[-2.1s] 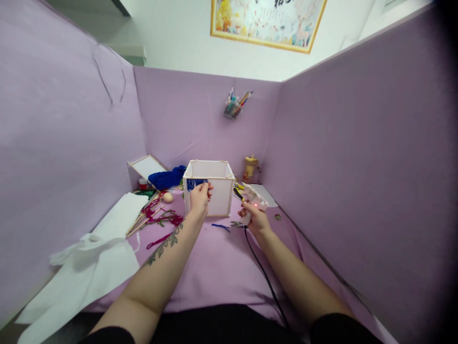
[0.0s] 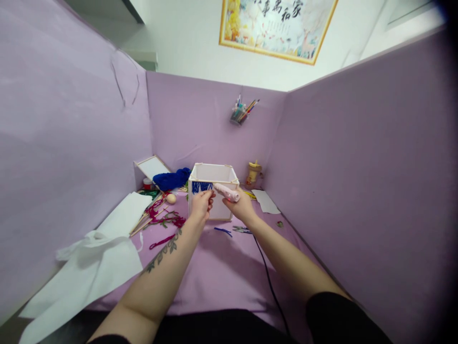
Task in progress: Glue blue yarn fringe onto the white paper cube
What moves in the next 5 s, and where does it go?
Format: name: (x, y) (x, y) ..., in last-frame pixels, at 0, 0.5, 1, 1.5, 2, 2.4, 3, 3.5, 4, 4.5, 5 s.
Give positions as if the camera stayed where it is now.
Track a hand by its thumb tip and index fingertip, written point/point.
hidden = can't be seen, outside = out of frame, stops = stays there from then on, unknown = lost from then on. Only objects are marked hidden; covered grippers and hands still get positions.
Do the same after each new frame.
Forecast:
pale pink hot glue gun: (228, 193) (227, 192) (247, 197) (246, 205) (246, 204) (252, 203) (250, 207) (251, 207) (246, 206) stops
short blue yarn strand: (222, 229) (222, 229) (222, 229) (222, 229) (222, 229) (222, 229) (227, 230) (232, 216) stops
left hand: (215, 191)/(213, 193) (213, 191)/(212, 193) (210, 192)/(206, 193) (211, 193)/(207, 186) (209, 191)/(208, 195) (232, 207)/(226, 217) (222, 228)/(224, 229) (232, 218)/(229, 216) (235, 215)/(229, 211) (230, 214)/(226, 208) (234, 215)/(228, 210)
right hand: (225, 200)/(224, 198) (224, 198)/(224, 198) (239, 204)/(240, 201) (238, 212)/(237, 204) (239, 211)/(238, 206) (242, 209)/(243, 209) (241, 211)/(241, 206) (239, 213)/(240, 205) (236, 214)/(236, 206) (237, 214)/(239, 205) (235, 214)/(236, 203)

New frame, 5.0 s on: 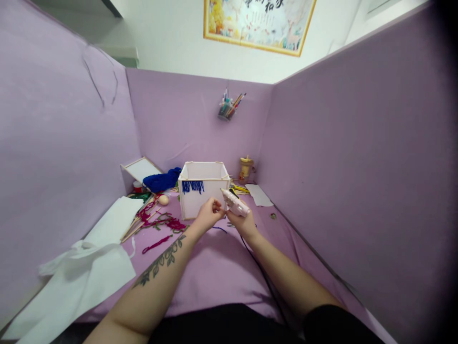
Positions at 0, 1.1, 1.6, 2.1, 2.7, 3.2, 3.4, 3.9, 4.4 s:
short blue yarn strand: (225, 212) (228, 215) (228, 212) (222, 207) (215, 200) stops
left hand: (227, 212)/(221, 208) (229, 216)/(227, 218) (230, 215)/(230, 217) (223, 209)/(222, 212) (218, 203)/(215, 206) stops

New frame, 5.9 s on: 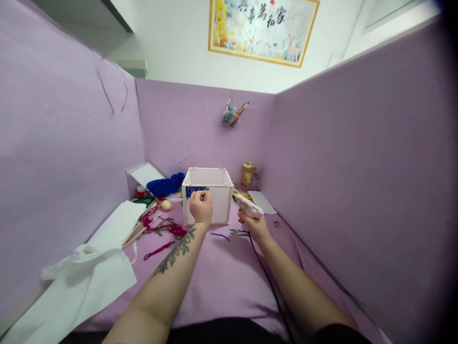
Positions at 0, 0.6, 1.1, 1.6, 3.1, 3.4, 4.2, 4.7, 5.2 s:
pale pink hot glue gun: (248, 205) (248, 205) (248, 206) hidden (222, 195) (226, 196) (242, 202) (252, 207) (250, 210)
left hand: (205, 193)/(207, 197) (203, 192)/(206, 195) (204, 192)/(206, 195) (205, 194)/(205, 193) (204, 195)/(206, 196) (204, 195)/(206, 195) (204, 193)/(206, 196) (221, 230)/(222, 233) (222, 225)/(222, 229)

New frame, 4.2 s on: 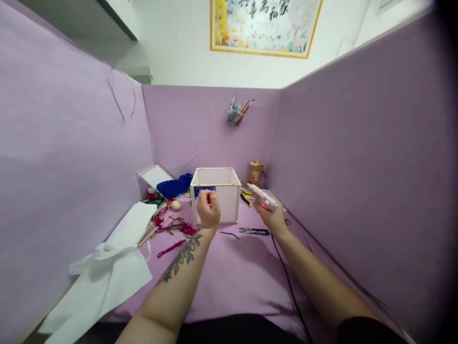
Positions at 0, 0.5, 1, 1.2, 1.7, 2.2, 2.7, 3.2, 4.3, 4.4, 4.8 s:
pale pink hot glue gun: (250, 200) (260, 204) (258, 208) (257, 209) (250, 208) (248, 207) (244, 212) (248, 208) stops
short blue yarn strand: (230, 233) (230, 233) (234, 226) (238, 223) (238, 219) (238, 220) (236, 222) (238, 222) (238, 224) (237, 222) (240, 220)
left hand: (212, 192)/(214, 195) (230, 228)/(231, 231) (231, 223)/(231, 227) (231, 219)/(232, 220) (235, 218)/(234, 215) (231, 220)/(235, 222) (235, 221)/(237, 223) (237, 222)/(238, 223) (241, 221)/(236, 223) (239, 218)/(237, 221) (241, 222)/(243, 222)

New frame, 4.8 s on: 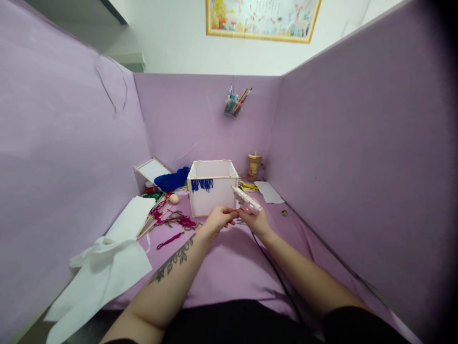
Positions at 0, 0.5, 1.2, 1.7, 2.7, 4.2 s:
pale pink hot glue gun: (248, 201) (249, 200) (241, 207) (241, 207) (241, 208) (261, 195)
short blue yarn strand: (237, 212) (232, 209) (221, 200) (222, 200) (221, 199) (220, 182)
left hand: (239, 214)/(241, 214) (230, 210)/(232, 213) (219, 202)/(221, 204) (219, 202)/(222, 204) (218, 201)/(221, 203) (223, 183)/(223, 184)
right hand: (238, 210)/(239, 199) (240, 208)/(240, 198) (236, 214)/(241, 213) (236, 214)/(241, 213) (236, 214)/(240, 213) (248, 201)/(251, 199)

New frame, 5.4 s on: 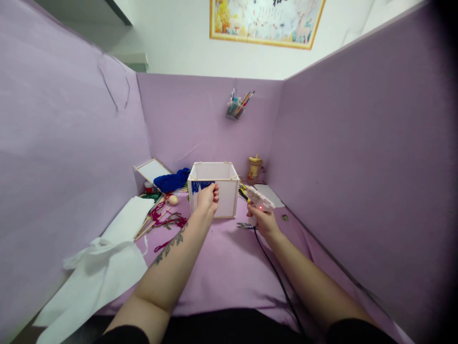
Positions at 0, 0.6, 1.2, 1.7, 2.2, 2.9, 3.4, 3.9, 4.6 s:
pale pink hot glue gun: (260, 199) (233, 188) (230, 186) (230, 188) (229, 188) (252, 191) (270, 194) (268, 194) (266, 195)
left hand: (217, 184)/(216, 186) (214, 185)/(215, 186) (214, 185)/(214, 186) (216, 187)/(215, 190) (216, 187)/(215, 190) (208, 191)/(206, 194) (216, 196)/(213, 199) (200, 188)/(205, 193) (234, 202)/(235, 208)
right hand: (248, 206)/(250, 204) (233, 195)/(230, 192) (231, 193)/(224, 186) stops

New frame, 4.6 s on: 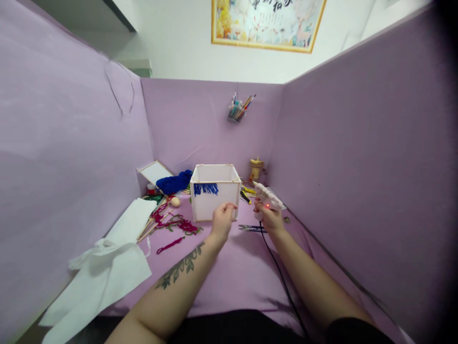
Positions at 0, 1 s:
left hand: (236, 204)/(237, 210) (209, 204)/(204, 200)

